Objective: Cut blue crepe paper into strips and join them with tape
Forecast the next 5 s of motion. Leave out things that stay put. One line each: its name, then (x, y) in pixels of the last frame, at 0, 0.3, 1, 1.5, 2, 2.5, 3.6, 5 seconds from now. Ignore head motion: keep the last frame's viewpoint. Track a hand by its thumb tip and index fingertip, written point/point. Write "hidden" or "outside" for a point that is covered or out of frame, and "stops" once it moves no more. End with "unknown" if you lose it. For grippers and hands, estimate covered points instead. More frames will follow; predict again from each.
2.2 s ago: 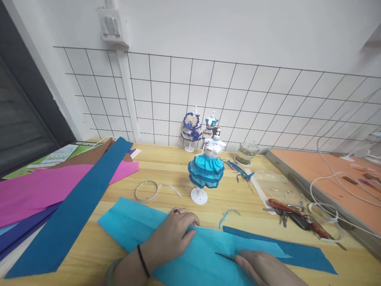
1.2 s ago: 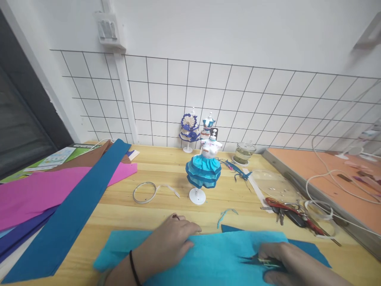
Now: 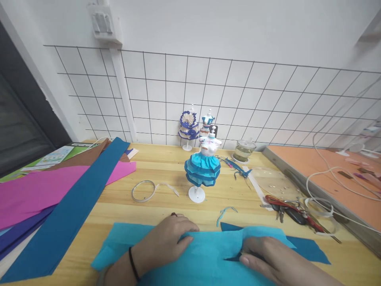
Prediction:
small black thread snips: (237, 258) (237, 257) (237, 258) (237, 256) (236, 256) (233, 257) (224, 257) (223, 256)
right hand: (241, 256)/(242, 267) (241, 256)/(243, 266) (240, 257)/(245, 269) (239, 255)/(251, 273) (239, 255)/(245, 269) (234, 256)/(246, 272) (225, 252)/(237, 269) (224, 253)/(238, 272)

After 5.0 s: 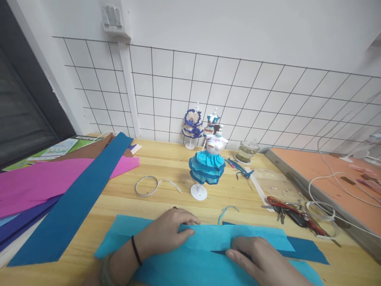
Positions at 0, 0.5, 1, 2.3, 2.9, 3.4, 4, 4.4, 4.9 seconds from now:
turquoise crepe paper sheet: (201, 255) (200, 256) (199, 255) (191, 259) (191, 259) (191, 258) (189, 257) (187, 258) (184, 260)
small black thread snips: (224, 252) (224, 252) (224, 253) (211, 251) (210, 250) (210, 248) (210, 248) (206, 249) (198, 249)
left hand: (191, 234)/(201, 226) (192, 233)/(201, 225) (192, 233)/(201, 225) (192, 233)/(202, 225) (191, 233)/(201, 225) (191, 232)/(200, 224) (180, 230)/(190, 214) (182, 229)/(190, 212) (182, 228)/(190, 211)
right hand: (226, 250)/(239, 269) (225, 250)/(239, 269) (226, 250)/(235, 268) (212, 248)/(220, 265) (211, 247)/(220, 264) (211, 247)/(222, 266) (211, 247)/(221, 264) (207, 247)/(217, 264) (201, 246)/(209, 263)

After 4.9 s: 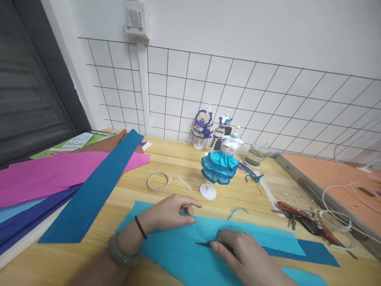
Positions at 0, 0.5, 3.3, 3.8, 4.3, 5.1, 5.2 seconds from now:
turquoise crepe paper sheet: (196, 253) (196, 253) (230, 265) (232, 265) (222, 251) (218, 252) (218, 252)
small black thread snips: (210, 244) (208, 244) hidden outside (246, 272) (236, 258) (237, 257)
left hand: (195, 223)/(202, 208) (195, 222)/(201, 207) (196, 233)/(200, 215) (194, 248)/(206, 231) (200, 246)/(198, 242) (202, 242)/(199, 242) (202, 240)/(199, 241)

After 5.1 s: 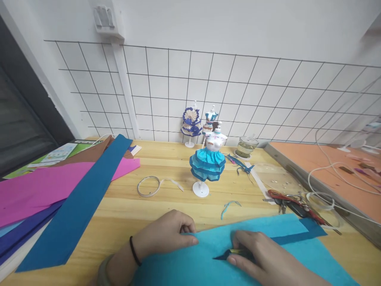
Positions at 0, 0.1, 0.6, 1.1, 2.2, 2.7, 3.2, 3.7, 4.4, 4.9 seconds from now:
turquoise crepe paper sheet: (211, 251) (211, 251) (210, 249) (208, 249) (206, 250) (205, 248) (203, 248) (198, 250) stops
small black thread snips: (230, 254) (230, 253) (220, 254) (218, 254) (216, 256) (217, 257) (208, 258) (202, 257) stops
left hand: (195, 243)/(192, 244) (195, 242)/(192, 243) (195, 241)/(192, 242) (195, 242)/(193, 242) (194, 243)/(192, 240) (194, 244)/(193, 240) (194, 245)/(192, 241) (194, 244)/(193, 241) (194, 245)/(192, 242) (186, 252)/(178, 247)
right hand: (231, 255)/(240, 260) (231, 254)/(240, 260) (221, 257)/(229, 261) (218, 254)/(227, 260) (216, 256)/(226, 264) (215, 258)/(226, 265) (209, 260)/(219, 264) (203, 259)/(211, 265) (202, 257)/(211, 266) (204, 256)/(214, 265)

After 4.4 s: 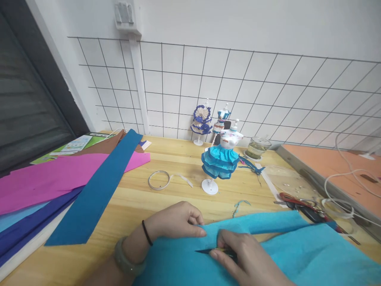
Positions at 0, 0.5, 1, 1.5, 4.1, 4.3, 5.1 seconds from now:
turquoise crepe paper sheet: (210, 242) (209, 242) (203, 243) (194, 261) (223, 259) (222, 252) (215, 245)
small black thread snips: (211, 251) (212, 250) (207, 250) (201, 249) hidden (240, 258) (211, 259)
left hand: (206, 238)/(203, 235) (198, 243)/(189, 239) (197, 243)/(191, 238) (197, 243)/(192, 238) (196, 258)/(195, 253) (200, 244)/(190, 241) (199, 251)/(202, 240)
right hand: (212, 250)/(221, 259) (214, 249)/(224, 259) (208, 251)/(217, 257) (204, 248)/(211, 256) unknown

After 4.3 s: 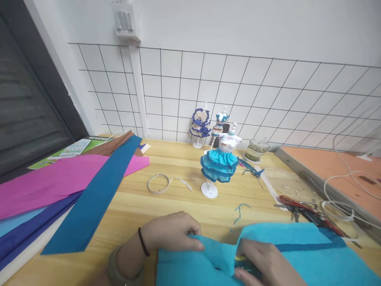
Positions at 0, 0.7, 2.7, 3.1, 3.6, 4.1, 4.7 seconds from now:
turquoise crepe paper sheet: (223, 259) (216, 252) (209, 252) (208, 251) (209, 252) (208, 253) (206, 254)
small black thread snips: (241, 265) (212, 267) (204, 264) (204, 261) (204, 262) (204, 265) (194, 265)
left hand: (201, 251)/(190, 248) (200, 259)/(202, 247) (188, 264)/(205, 247) (189, 258)/(201, 246) (189, 258)/(202, 248) (190, 269)/(202, 248) (192, 271)/(207, 239)
right hand: (233, 269)/(239, 271) (215, 266)/(216, 268) (209, 260)/(210, 266) (209, 262)/(209, 266) (208, 261)/(213, 270) (208, 264)/(212, 269) (198, 266)/(197, 260)

